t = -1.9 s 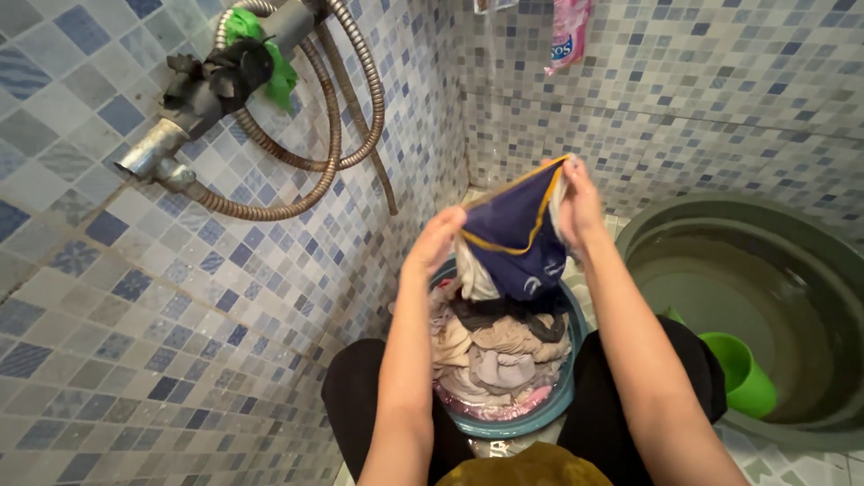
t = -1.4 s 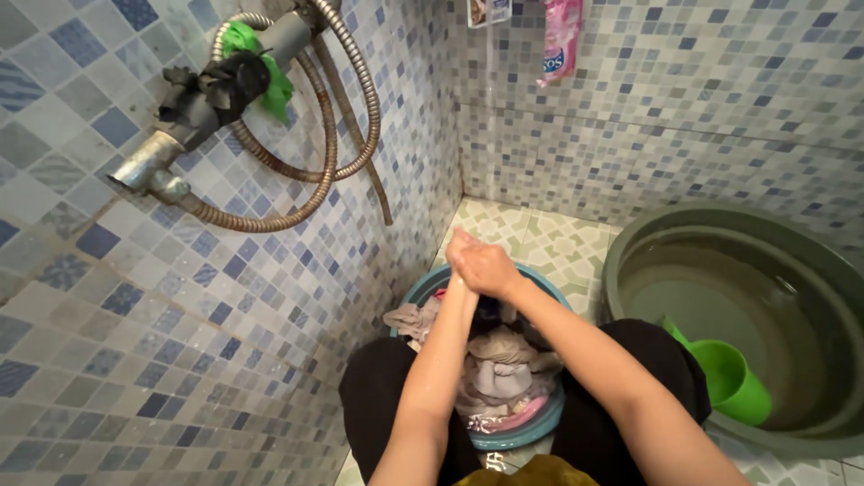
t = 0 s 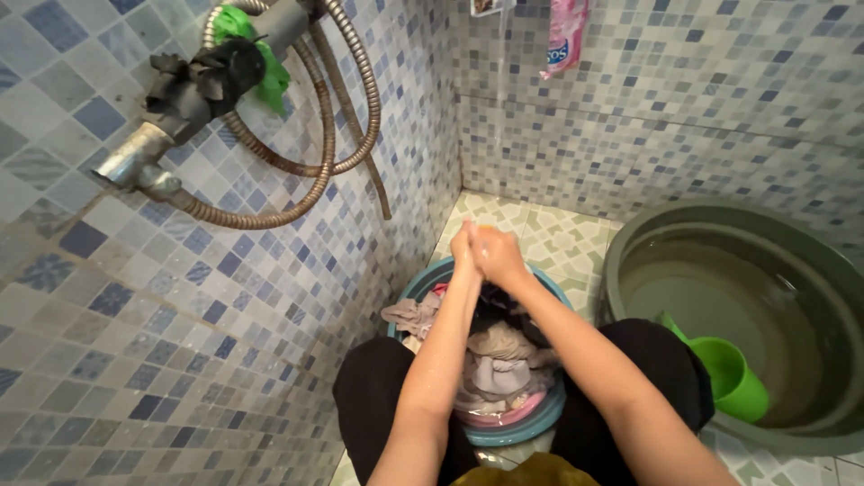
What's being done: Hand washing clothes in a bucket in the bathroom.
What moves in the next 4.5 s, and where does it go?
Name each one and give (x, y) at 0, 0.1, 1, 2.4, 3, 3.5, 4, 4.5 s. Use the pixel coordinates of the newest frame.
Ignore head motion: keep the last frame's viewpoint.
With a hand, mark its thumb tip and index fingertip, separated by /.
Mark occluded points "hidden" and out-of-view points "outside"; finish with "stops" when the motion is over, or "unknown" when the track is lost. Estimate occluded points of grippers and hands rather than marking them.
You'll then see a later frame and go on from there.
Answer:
navy and white underwear with yellow trim: (491, 297) (502, 282) (504, 242) (507, 279) stops
dark gray garment: (513, 321) (513, 321) (513, 321) (485, 303) (525, 270) (531, 317) (525, 227) (487, 268)
beige garment: (502, 342) (502, 342) (502, 342) (515, 336) (497, 280) (469, 300) (482, 353) (482, 353)
left hand: (467, 215)/(476, 227) (474, 215)/(489, 224) (449, 217)/(464, 211) (518, 349)/(499, 330) (485, 264)/(480, 245) (461, 283)/(457, 272) (473, 285)/(472, 275) (434, 184)/(449, 186)
right hand: (472, 234)/(477, 242) (498, 213)/(500, 216) (534, 175)/(524, 174) (524, 318)/(532, 308) (532, 261)/(539, 247) (532, 314)/(542, 313) (580, 178)/(565, 175) (505, 290)/(510, 256)

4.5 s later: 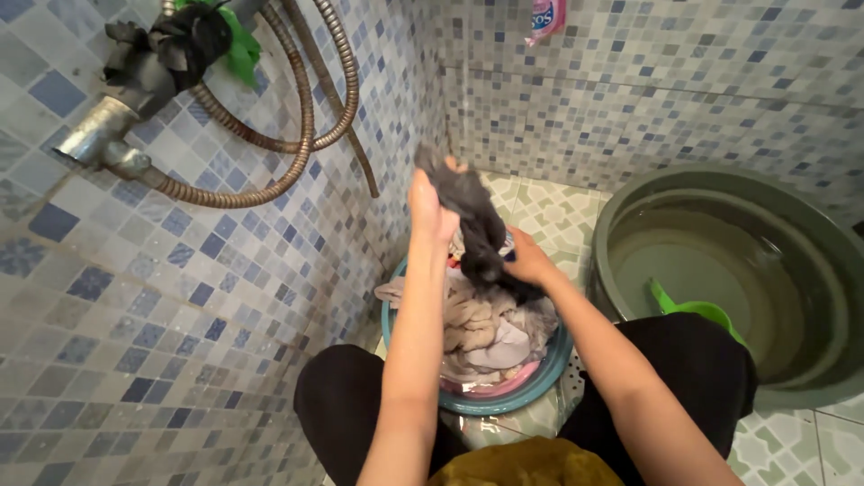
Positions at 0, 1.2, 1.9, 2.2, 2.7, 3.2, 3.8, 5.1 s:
dark gray garment: (479, 229) (491, 232) (487, 261) (489, 250) (494, 284) (510, 292) (458, 255) (494, 248)
left hand: (424, 155)/(439, 156) (449, 227)/(475, 230) (517, 243)/(506, 249) (450, 225)/(475, 225) (469, 224)/(477, 229) (516, 249)/(507, 232) (460, 222)/(469, 225) (474, 230)/(472, 240)
right hand: (498, 262)/(503, 228) (448, 247)/(461, 242) (491, 223)/(491, 227) (457, 233)/(469, 238) (477, 218)/(481, 223) (493, 221)/(505, 202) (424, 257)/(439, 268) (451, 233)/(460, 231)

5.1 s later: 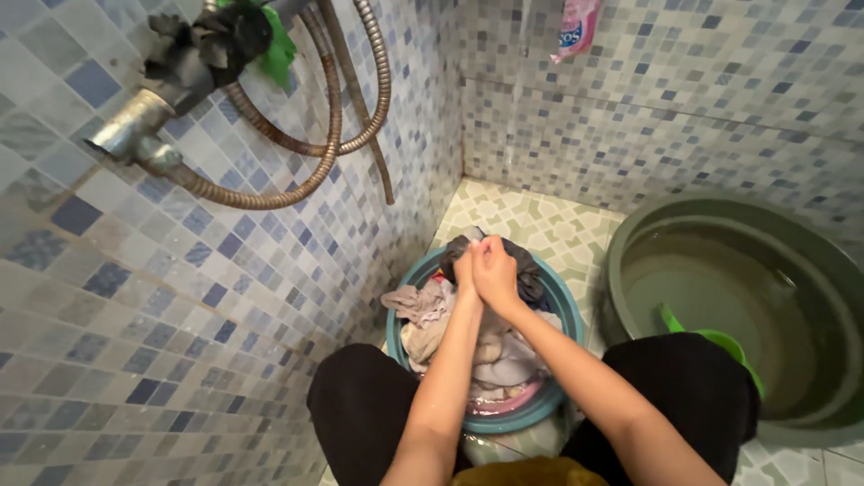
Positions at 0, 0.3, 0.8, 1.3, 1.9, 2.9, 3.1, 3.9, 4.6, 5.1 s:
dark gray garment: (506, 267) (469, 253) (482, 251) (482, 275) (479, 262) (504, 322) (501, 308) (521, 290) (500, 280) (517, 262)
left hand: (486, 246)/(483, 257) (487, 245)/(483, 247) (510, 257)/(502, 253) (448, 241)/(479, 249) (511, 260)/(509, 263) (465, 237)/(470, 253) (474, 240)/(479, 242) (477, 244)/(499, 249) (481, 231)/(483, 245) (473, 243)/(499, 249)
right hand: (466, 251)/(474, 249) (463, 255)/(481, 236) (482, 239)/(496, 224) (452, 272)/(463, 251) (494, 238)/(511, 220) (459, 276)/(469, 273) (482, 245)/(488, 246) (482, 247)/(487, 244) (494, 228)/(490, 248) (509, 201)/(507, 199)

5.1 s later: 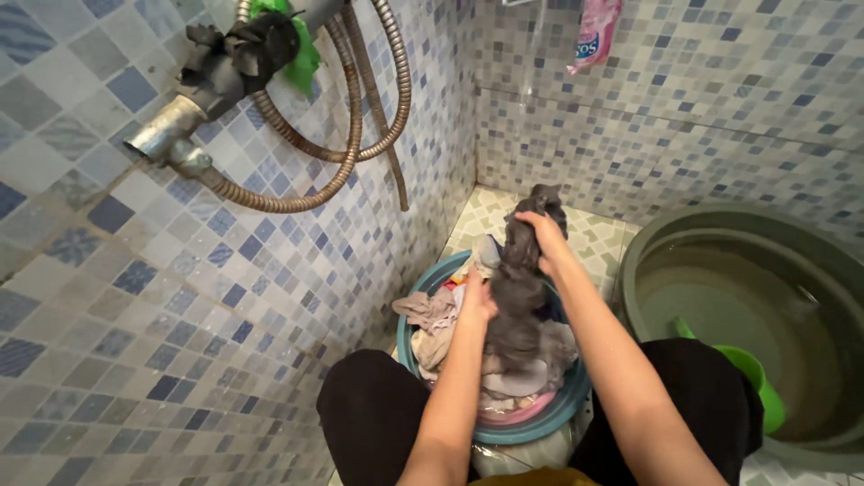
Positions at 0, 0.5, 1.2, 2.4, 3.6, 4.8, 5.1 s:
dark gray garment: (524, 273) (465, 270) (497, 274) (479, 264) (499, 278) (492, 283) (492, 280)
left hand: (480, 253)/(506, 259) (473, 248)/(484, 247) (469, 230)/(480, 220) (493, 240)/(491, 247) (479, 246)/(491, 245) (470, 245)/(485, 263) (516, 258)/(506, 280)
right hand: (517, 212)/(515, 210) (444, 295)/(462, 293) (510, 245)/(521, 223) (509, 232)/(513, 233) (502, 239)/(506, 243) (473, 269)/(477, 278) (503, 241)/(487, 254)

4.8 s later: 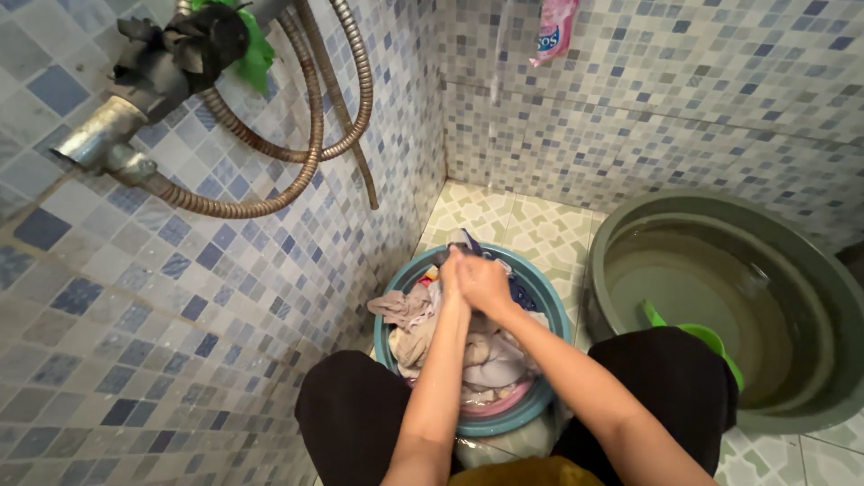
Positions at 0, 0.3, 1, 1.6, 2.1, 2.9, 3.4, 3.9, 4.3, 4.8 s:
dark gray garment: (475, 277) (475, 275) (455, 297) (482, 297) (481, 290) (482, 283) (483, 228) (474, 259) (464, 260) (490, 238)
left hand: (452, 240)/(468, 257) (498, 251)/(489, 274) (436, 241)/(459, 243) (454, 228)/(462, 230) (436, 228)/(455, 223) (445, 187)/(465, 194) (445, 208)/(453, 233) (453, 235)/(468, 233) (470, 231)/(474, 240) (466, 236)/(487, 249)
right hand: (456, 264)/(461, 272) (485, 235)/(469, 248) (428, 296)/(443, 289) (483, 244)/(492, 235) (476, 236)/(472, 223) (473, 209)/(469, 178) (499, 138)/(511, 119) (442, 279)/(452, 273) (464, 232)/(479, 214) (480, 229)/(491, 208)

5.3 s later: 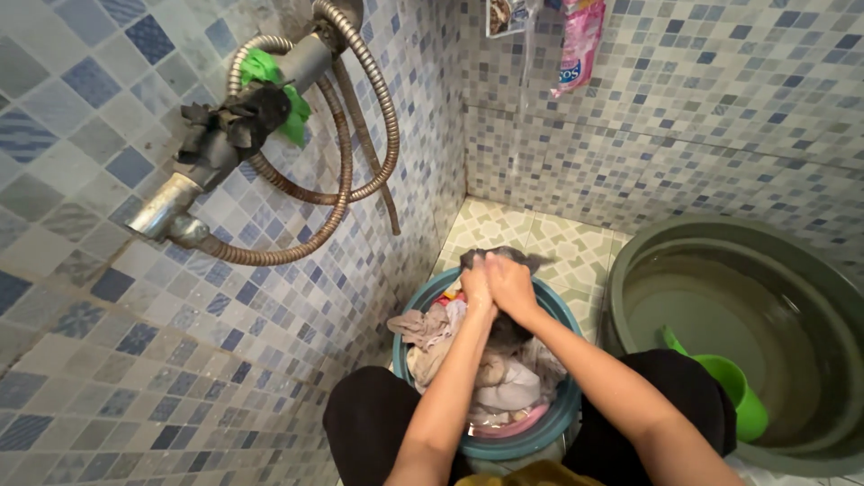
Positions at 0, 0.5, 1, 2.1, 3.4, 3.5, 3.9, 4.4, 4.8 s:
dark gray garment: (502, 290) (531, 308) (481, 309) (483, 256) (482, 285) (496, 288) (498, 324) (496, 323) (496, 293)
left hand: (491, 262)/(496, 266) (526, 282)/(514, 271) (468, 256)/(480, 266) (470, 248)/(462, 238) (499, 269)/(492, 279) (520, 276)/(511, 284) (453, 261)/(479, 257) (467, 256)/(479, 261) (460, 242)/(461, 246)
right hand: (485, 262)/(483, 263) (521, 247)/(527, 226) (446, 333)/(463, 326) (490, 233)/(490, 246) (490, 256)/(483, 269) (497, 255)/(493, 271) (468, 279)/(480, 258) (473, 268)/(482, 277) (511, 241)/(522, 239)

